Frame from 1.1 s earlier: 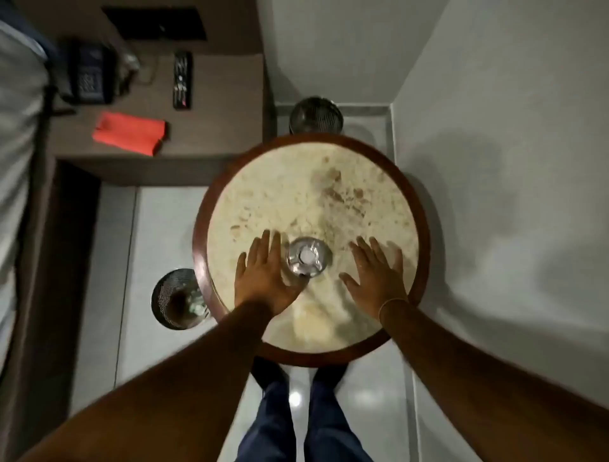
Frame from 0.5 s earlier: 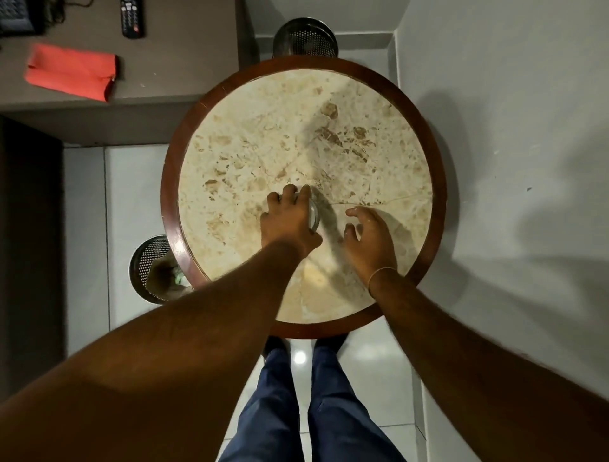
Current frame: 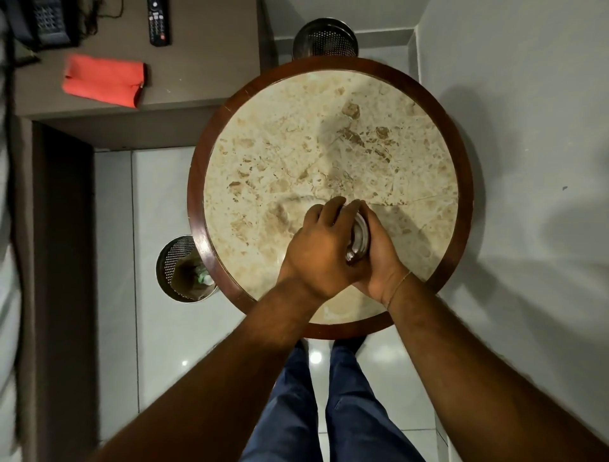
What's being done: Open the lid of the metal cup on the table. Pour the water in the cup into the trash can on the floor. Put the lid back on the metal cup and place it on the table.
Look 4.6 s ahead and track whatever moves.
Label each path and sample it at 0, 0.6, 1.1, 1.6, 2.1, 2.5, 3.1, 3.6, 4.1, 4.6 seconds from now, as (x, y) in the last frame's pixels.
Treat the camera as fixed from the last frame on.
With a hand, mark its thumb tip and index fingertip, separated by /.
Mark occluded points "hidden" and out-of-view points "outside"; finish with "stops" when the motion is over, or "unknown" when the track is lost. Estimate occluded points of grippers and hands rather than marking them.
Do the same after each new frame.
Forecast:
round metal lid: (350, 236) (218, 262) (125, 335) (127, 356) (133, 367) (136, 359) (141, 360) (167, 346) (153, 320) (132, 271)
shallow metal cup: (354, 238) (321, 231) (193, 253) (147, 284) (160, 284) (112, 286) (166, 294) (187, 284) (185, 269) (150, 256)
left hand: (363, 261)/(354, 199) (250, 269)/(207, 231) (151, 330)/(107, 320) (147, 348)/(112, 344) (150, 359)/(119, 356) (151, 352)/(121, 349) (155, 353)/(133, 352) (179, 343)/(159, 337) (171, 325)/(146, 311) (164, 274)/(123, 248)
right hand: (357, 203)/(328, 212) (333, 200)/(297, 214) (194, 214)/(178, 246) (132, 289)/(148, 260) (148, 294)/(161, 266) (108, 302)/(126, 274) (173, 284)/(165, 275) (186, 270)/(185, 262) (187, 266)/(191, 255) (167, 264)/(147, 260)

